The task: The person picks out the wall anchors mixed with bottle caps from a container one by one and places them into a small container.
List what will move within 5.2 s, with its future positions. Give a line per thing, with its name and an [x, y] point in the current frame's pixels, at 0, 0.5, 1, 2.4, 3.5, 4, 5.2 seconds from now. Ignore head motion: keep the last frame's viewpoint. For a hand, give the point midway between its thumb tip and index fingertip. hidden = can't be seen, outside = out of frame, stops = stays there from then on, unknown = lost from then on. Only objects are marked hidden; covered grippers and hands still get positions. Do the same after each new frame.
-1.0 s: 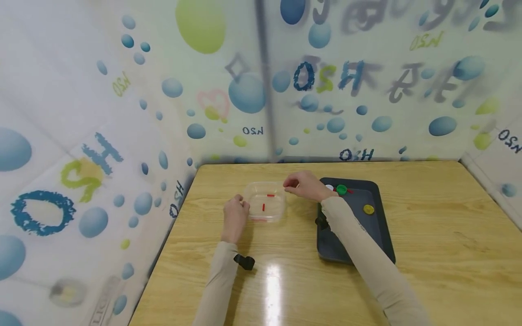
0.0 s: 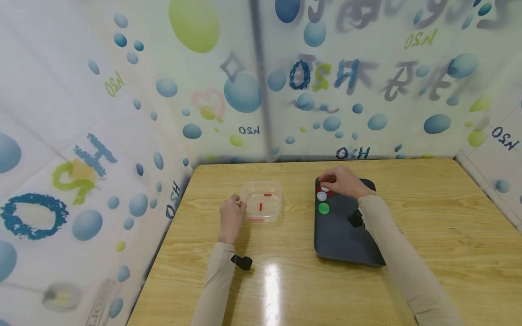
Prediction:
red wall anchor: [330, 194] [330, 194] [330, 194] [331, 193] [314, 179] [302, 180] [282, 184]
right hand: [316, 182] [326, 191] [326, 193] [328, 193] [312, 181] [300, 181] [280, 185]

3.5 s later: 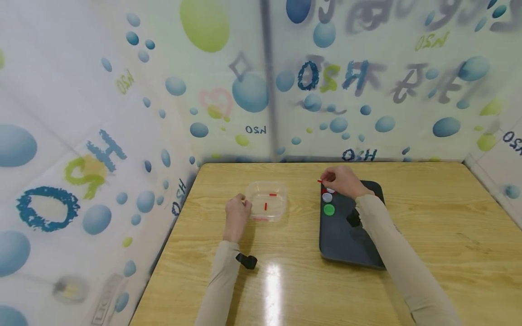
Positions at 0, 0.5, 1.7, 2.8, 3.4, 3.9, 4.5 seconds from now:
red wall anchor: [321, 180] [308, 181] [289, 184] [269, 192] [264, 196] [271, 198] [271, 198]
right hand: [318, 182] [306, 182] [286, 185] [266, 192] [262, 195] [262, 197] [265, 193]

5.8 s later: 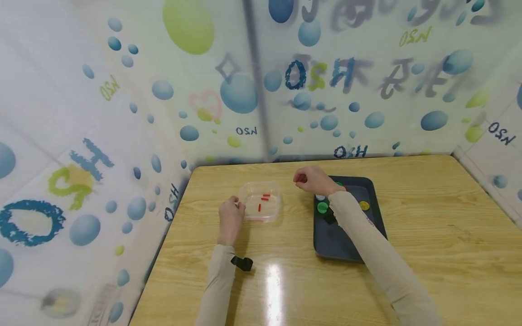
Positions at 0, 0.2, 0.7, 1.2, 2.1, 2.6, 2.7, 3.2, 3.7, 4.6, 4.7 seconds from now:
red wall anchor: [344, 188] [344, 188] [344, 188] [344, 188] [344, 188] [344, 188] [344, 188] [344, 187] [345, 186] [324, 183] [322, 183]
right hand: [291, 184] [297, 183] [312, 183] [328, 180] [341, 188] [339, 187] [339, 187] [340, 188] [343, 186] [321, 184] [318, 184]

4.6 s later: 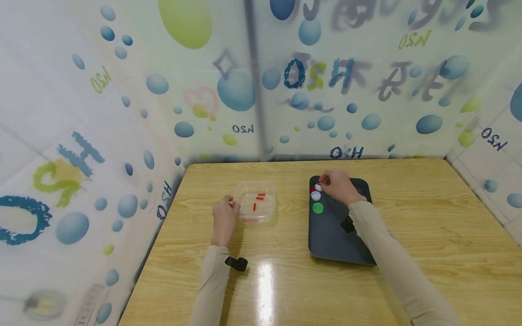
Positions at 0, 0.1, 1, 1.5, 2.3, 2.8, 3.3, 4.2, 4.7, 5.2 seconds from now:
red wall anchor: [321, 184] [318, 184] [289, 186] [276, 186] [256, 194] [252, 206] stops
right hand: [317, 185] [314, 184] [286, 187] [274, 187] [252, 195] [252, 195] [273, 184] [305, 178] [315, 182] [320, 187]

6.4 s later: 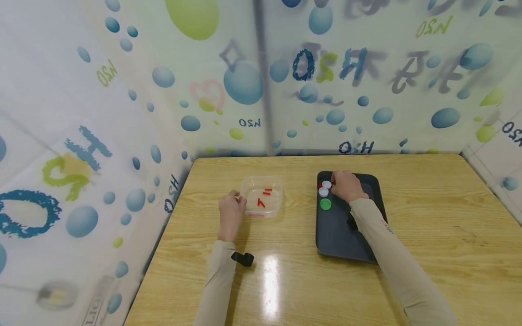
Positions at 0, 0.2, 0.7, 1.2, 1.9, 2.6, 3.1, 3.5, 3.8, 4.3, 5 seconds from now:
red wall anchor: [333, 186] [333, 185] [333, 182] [329, 174] [309, 173] [288, 175] [273, 179] [266, 182] [262, 186] [264, 195] [264, 195]
right hand: [329, 186] [330, 189] [330, 184] [326, 176] [305, 175] [283, 179] [270, 182] [262, 186] [257, 189] [257, 189] [294, 176]

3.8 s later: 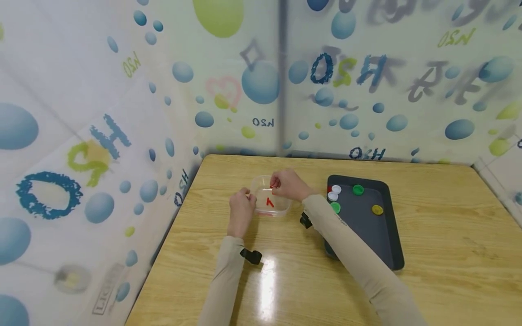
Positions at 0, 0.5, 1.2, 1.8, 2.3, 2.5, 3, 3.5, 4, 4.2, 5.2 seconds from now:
right hand: [268, 188] [268, 188] [307, 177] [325, 182] [326, 183] [326, 184] [330, 186] [327, 189] [329, 190] [332, 192] [334, 185]

